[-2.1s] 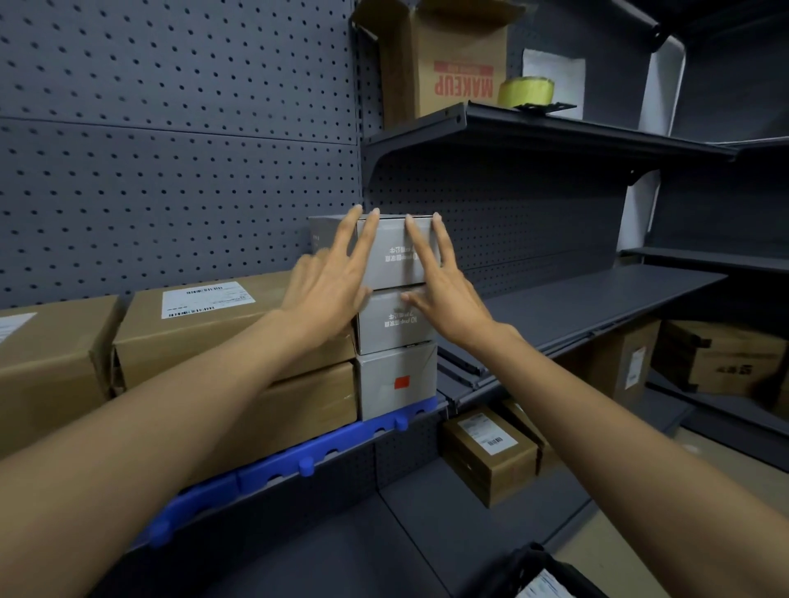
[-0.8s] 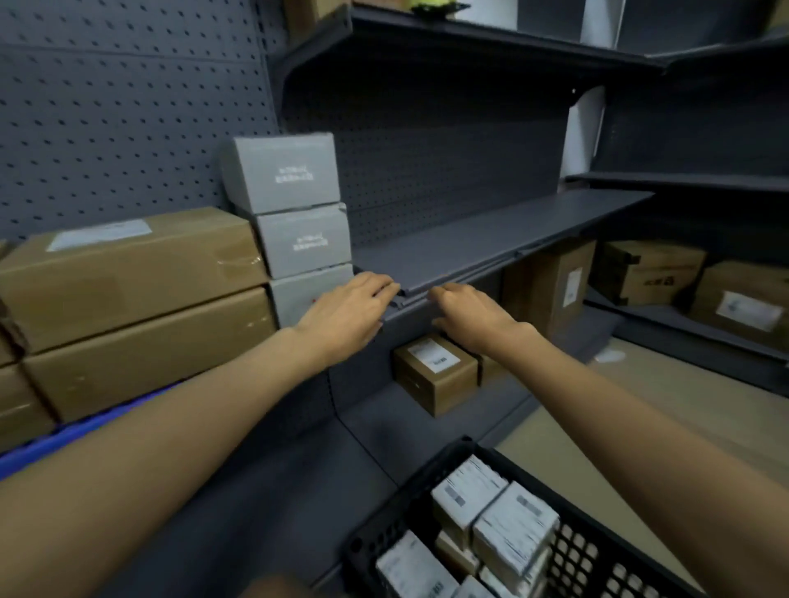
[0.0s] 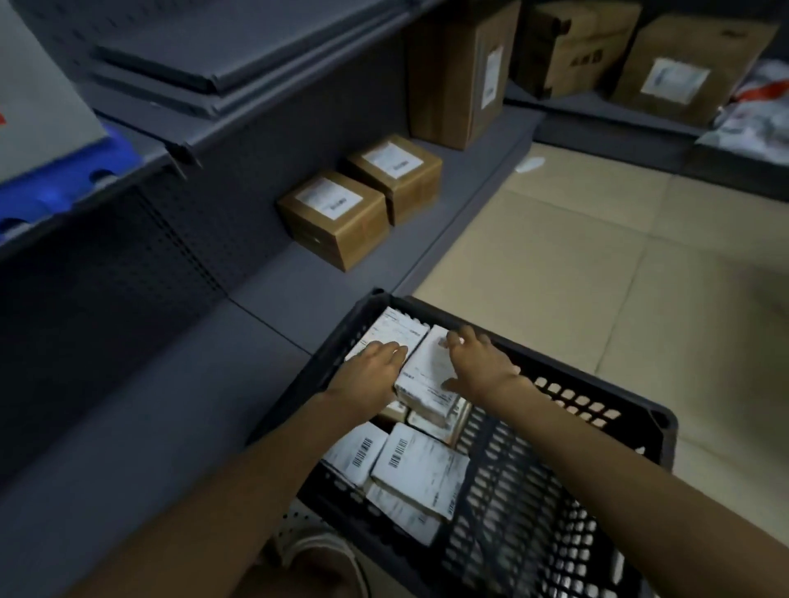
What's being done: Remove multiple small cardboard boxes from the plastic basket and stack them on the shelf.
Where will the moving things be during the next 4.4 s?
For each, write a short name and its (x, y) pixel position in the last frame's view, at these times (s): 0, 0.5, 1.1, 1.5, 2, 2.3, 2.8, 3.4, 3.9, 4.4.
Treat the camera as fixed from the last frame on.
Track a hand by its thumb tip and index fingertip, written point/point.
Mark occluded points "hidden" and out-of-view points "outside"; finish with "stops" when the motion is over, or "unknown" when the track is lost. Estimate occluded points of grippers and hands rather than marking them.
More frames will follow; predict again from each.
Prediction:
small brown box with white label top: (429, 374) (439, 367) (428, 338) (335, 247) hidden hidden hidden hidden hidden outside
left hand: (391, 380)/(406, 337) (407, 405)/(413, 351) (396, 375)/(407, 316) (303, 333)/(298, 231) unknown
right hand: (444, 385)/(451, 335) (411, 411)/(458, 346) (413, 387)/(458, 314) (332, 341)/(392, 189) unknown

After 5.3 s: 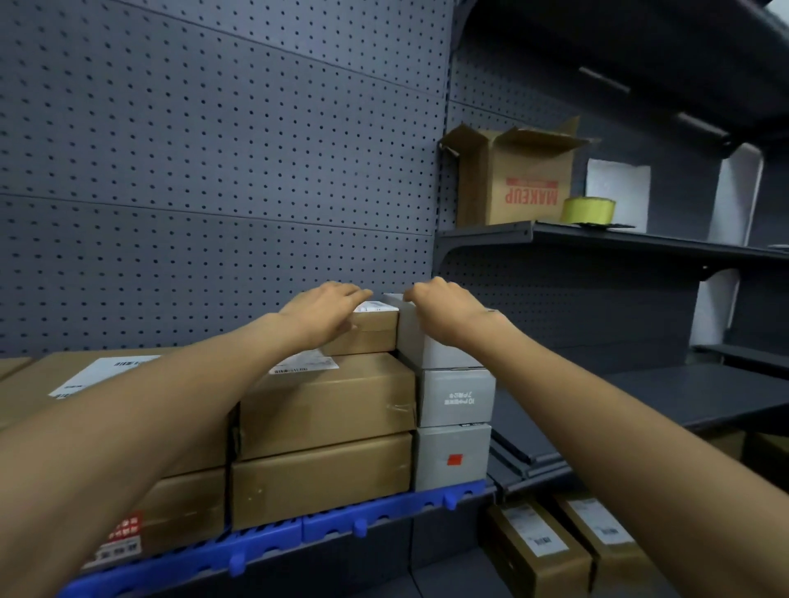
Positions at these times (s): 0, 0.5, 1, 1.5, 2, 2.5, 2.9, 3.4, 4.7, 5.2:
small brown box with white label top: outside outside outside outside outside outside outside outside (366, 325) (274, 293)
left hand: (353, 319)/(370, 285) (480, 331)/(496, 284) (601, 535)/(611, 487) outside outside outside outside outside (325, 349)/(294, 273) (240, 307)/(214, 246)
right hand: (431, 303)/(413, 295) (569, 336)/(556, 332) (658, 534)/(644, 515) outside outside outside outside outside (396, 343)/(431, 301) (297, 299)/(323, 282)

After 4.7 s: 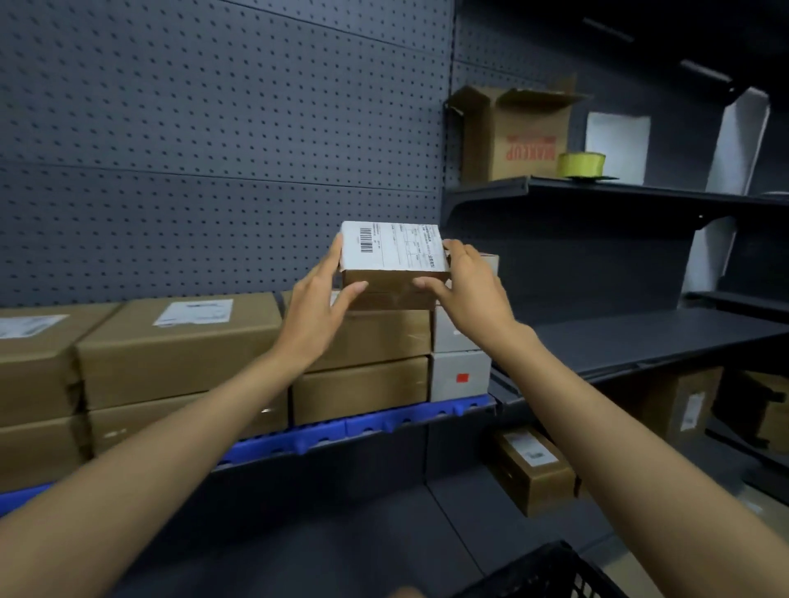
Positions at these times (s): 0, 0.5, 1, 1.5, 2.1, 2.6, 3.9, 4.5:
small brown box with white label top: (393, 263) (312, 243) (299, 275) (306, 277) (314, 276) stops
left hand: (365, 280)/(339, 224) (291, 255)/(267, 206) (278, 274)/(270, 249) (285, 270)/(277, 251) (294, 269)/(284, 250) (290, 276)/(284, 248) (531, 570)/(543, 530) outside
right hand: (417, 276)/(442, 244) (333, 249)/(351, 235) (319, 270)/(343, 272) (327, 267)/(337, 256) (341, 269)/(345, 258) (354, 272)/(357, 262) (568, 571)/(570, 545) outside

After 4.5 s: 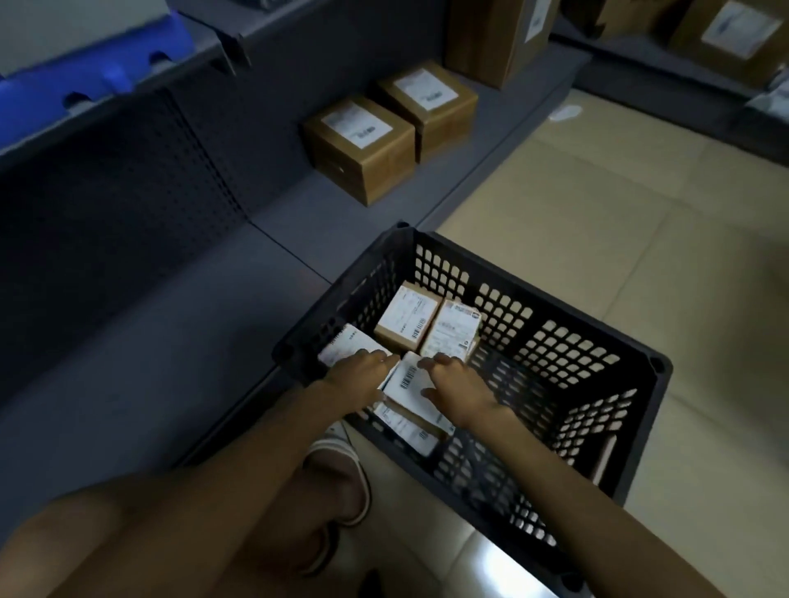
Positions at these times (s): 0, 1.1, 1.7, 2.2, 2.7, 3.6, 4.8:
small white-topped box with yellow side: (418, 393) (437, 392) (432, 376) (383, 266) outside hidden hidden
left hand: (383, 389)/(397, 348) (399, 398)/(409, 356) (403, 386)/(399, 333) (319, 304)/(298, 215) unknown
right hand: (425, 387)/(421, 358) (444, 431)/(469, 376) (443, 420)/(480, 366) (417, 330)/(466, 229) unknown

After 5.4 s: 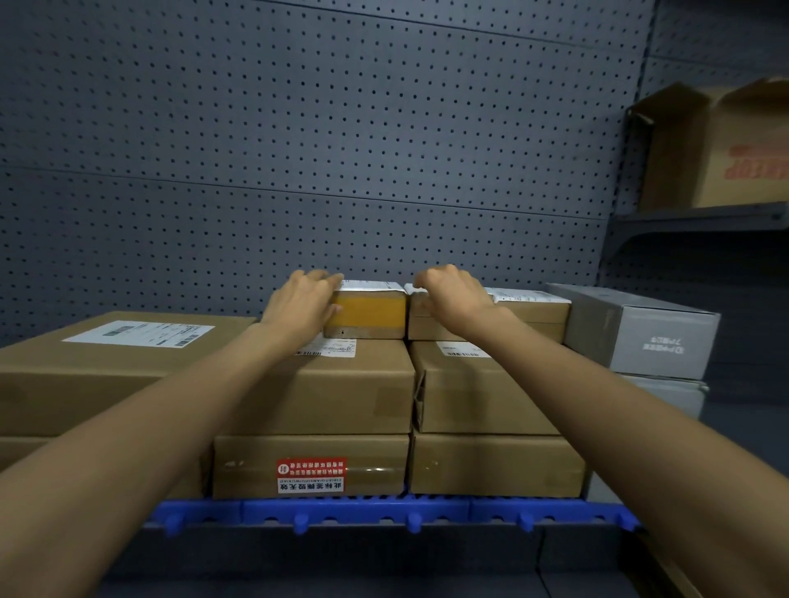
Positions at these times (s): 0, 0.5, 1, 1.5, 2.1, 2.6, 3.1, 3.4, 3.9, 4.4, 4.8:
left hand: (339, 305)/(337, 271) (455, 343)/(463, 319) (678, 523)/(693, 483) outside outside outside outside outside outside outside outside
right hand: (436, 294)/(428, 288) (528, 353)/(537, 341) (766, 547)/(773, 533) outside outside outside outside outside outside outside outside

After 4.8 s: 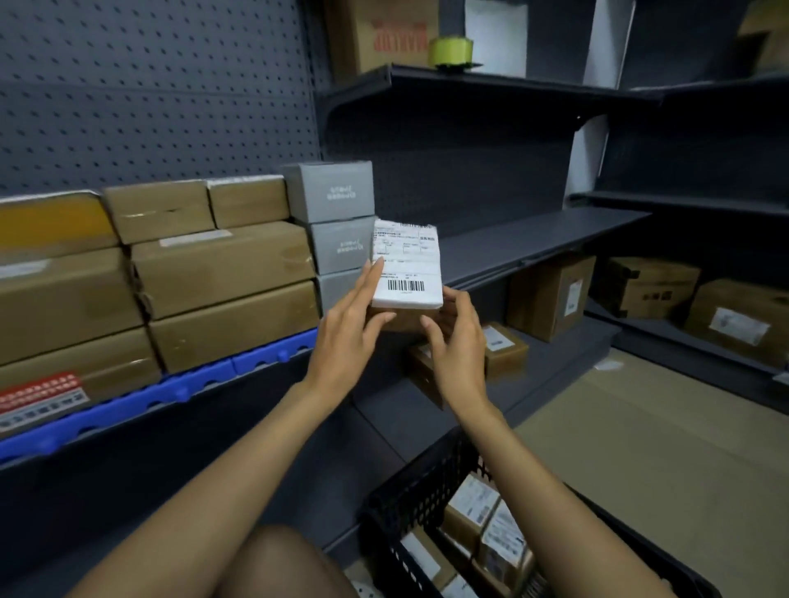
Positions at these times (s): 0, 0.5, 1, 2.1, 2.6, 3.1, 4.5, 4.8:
small white-topped box with barcode: (407, 271) (296, 175) (242, 188) (266, 199) (270, 200) (271, 200) hidden hidden
left hand: (387, 315)/(376, 256) (292, 226)/(253, 158) (235, 205)/(209, 164) (261, 201)/(246, 176) (263, 200)/(248, 176) (251, 218)/(250, 181) (434, 461)/(441, 443) (452, 514)/(464, 495)
right hand: (427, 317)/(437, 291) (337, 220)/(341, 186) (295, 207)/(284, 180) (332, 202)/(295, 171) (331, 208)/(293, 171) (325, 217)/(298, 189) (463, 477)/(461, 471) (493, 525)/(500, 499)

